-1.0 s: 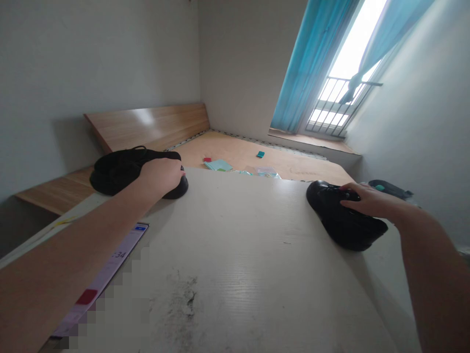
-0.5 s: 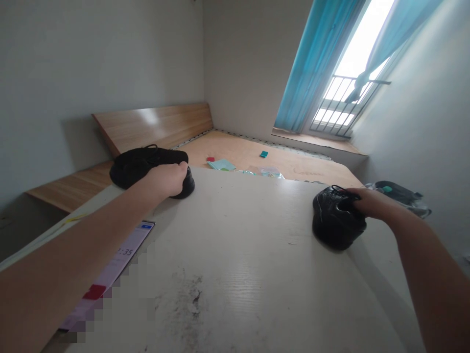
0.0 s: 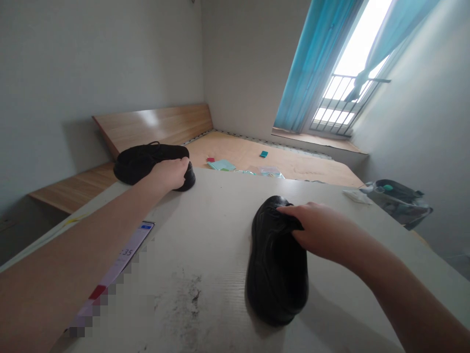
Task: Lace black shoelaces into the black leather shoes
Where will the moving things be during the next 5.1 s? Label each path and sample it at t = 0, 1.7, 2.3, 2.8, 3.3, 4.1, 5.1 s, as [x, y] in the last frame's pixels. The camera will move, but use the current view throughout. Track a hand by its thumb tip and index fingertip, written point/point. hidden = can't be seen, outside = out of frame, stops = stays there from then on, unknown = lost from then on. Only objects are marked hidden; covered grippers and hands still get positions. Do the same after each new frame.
black leather shoe: [277, 260] [272, 267] [255, 248] [259, 264] [271, 273] [261, 262] [270, 274]
black shoelace: [281, 208] [304, 261] [296, 245] [283, 250] [273, 255] [279, 252] [272, 232]
right hand: [299, 229]/[279, 211] [322, 234]/[320, 251] [280, 229]/[280, 250] unknown

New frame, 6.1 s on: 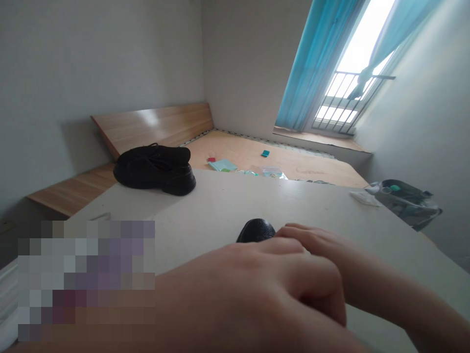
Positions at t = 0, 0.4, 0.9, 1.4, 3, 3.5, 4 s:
black leather shoe: [258, 233] [258, 233] [278, 294] [278, 295] [274, 301] [281, 305] [285, 320]
black shoelace: [282, 269] [274, 267] [289, 261] [311, 207] [245, 189] [313, 234] [367, 226]
left hand: outside [271, 344]/[256, 333] [265, 261]/[266, 262] [276, 264]/[270, 278] [295, 169]/[292, 262] [291, 272]/[298, 233] [316, 262]/[307, 292]
right hand: [281, 248]/[279, 256] [276, 254]/[283, 263] [280, 247]/[292, 266] [332, 206]/[326, 220] [267, 254]/[281, 262] [356, 182]/[348, 199] [410, 188]/[373, 158]

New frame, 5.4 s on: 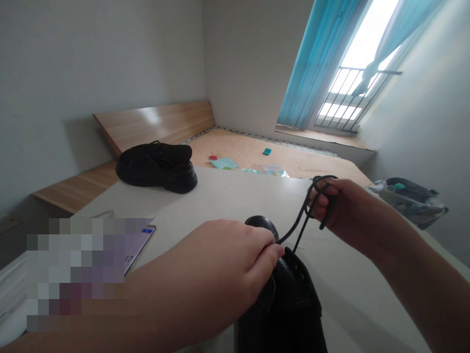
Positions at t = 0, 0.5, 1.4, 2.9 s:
black leather shoe: [281, 294] [287, 300] [302, 296] [293, 286]
black shoelace: [308, 204] [298, 231] [314, 228] [327, 268]
left hand: [280, 249]/[258, 279] [283, 270]/[261, 292] [298, 326]/[296, 333] [270, 299]/[283, 285]
right hand: [319, 181]/[335, 194] [290, 223]/[301, 243] [306, 229]/[309, 236] outside

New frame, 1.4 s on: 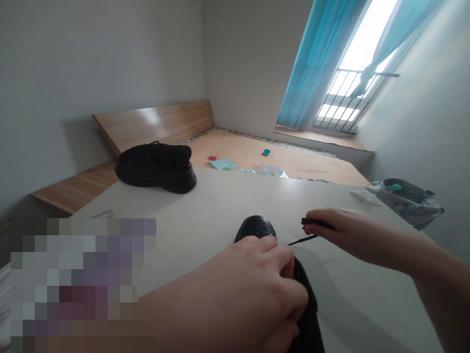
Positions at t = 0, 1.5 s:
black leather shoe: [297, 294] [289, 284]
black shoelace: [310, 227] [321, 265]
left hand: [292, 321]/[290, 328] [266, 296]/[279, 282]
right hand: [302, 228]/[306, 236] [280, 350]/outside

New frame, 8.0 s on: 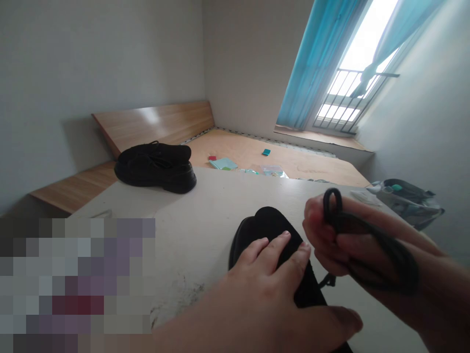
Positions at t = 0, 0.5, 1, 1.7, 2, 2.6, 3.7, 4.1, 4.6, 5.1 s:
black leather shoe: [253, 250] [270, 277] [314, 346] [269, 310] [266, 311] [273, 320] [276, 336] [275, 336] [278, 330] [282, 335]
black shoelace: [360, 235] [349, 242] [322, 256] [296, 270] [301, 287] [300, 279] [280, 286] [281, 280] [285, 317] [291, 320]
black insole: [294, 260] [263, 220] [263, 220] [279, 264] [281, 259] [281, 268] [283, 253] [288, 253] [283, 264] [288, 266]
left hand: [348, 342]/[360, 323] [332, 318]/[329, 288] [299, 257]/[303, 285] [261, 239]/[256, 262] [260, 244]/[259, 265] [268, 257]/[269, 271] [271, 290]/[276, 293] [274, 288]/[281, 275] [286, 286]/[261, 299] [287, 294]/[274, 311]
right hand: [328, 234]/[311, 219] [323, 268]/[302, 210] [303, 267]/[301, 285] [288, 276]/[273, 234] [299, 297]/[295, 292] [294, 263]/[285, 278] [279, 352]/[271, 332] [290, 323]/[282, 337] [305, 294]/[290, 328] [307, 292]/[294, 326]

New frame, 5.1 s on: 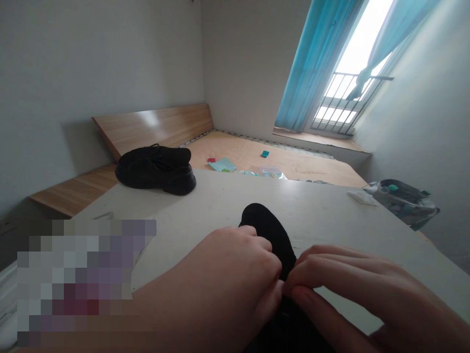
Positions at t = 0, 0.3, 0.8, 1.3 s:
black leather shoe: [278, 324] [277, 314] [289, 299] [252, 265]
black shoelace: [285, 309] [278, 309] [277, 281] [247, 238]
black insole: [283, 260] [283, 265] [285, 260] [248, 217]
left hand: [282, 286]/[270, 302] [263, 303]/[266, 306] [250, 280]/[258, 277] [216, 229]/[225, 234]
right hand: [299, 282]/[287, 313] [298, 279]/[293, 310] [313, 256]/[301, 257] [262, 247]/[263, 207]

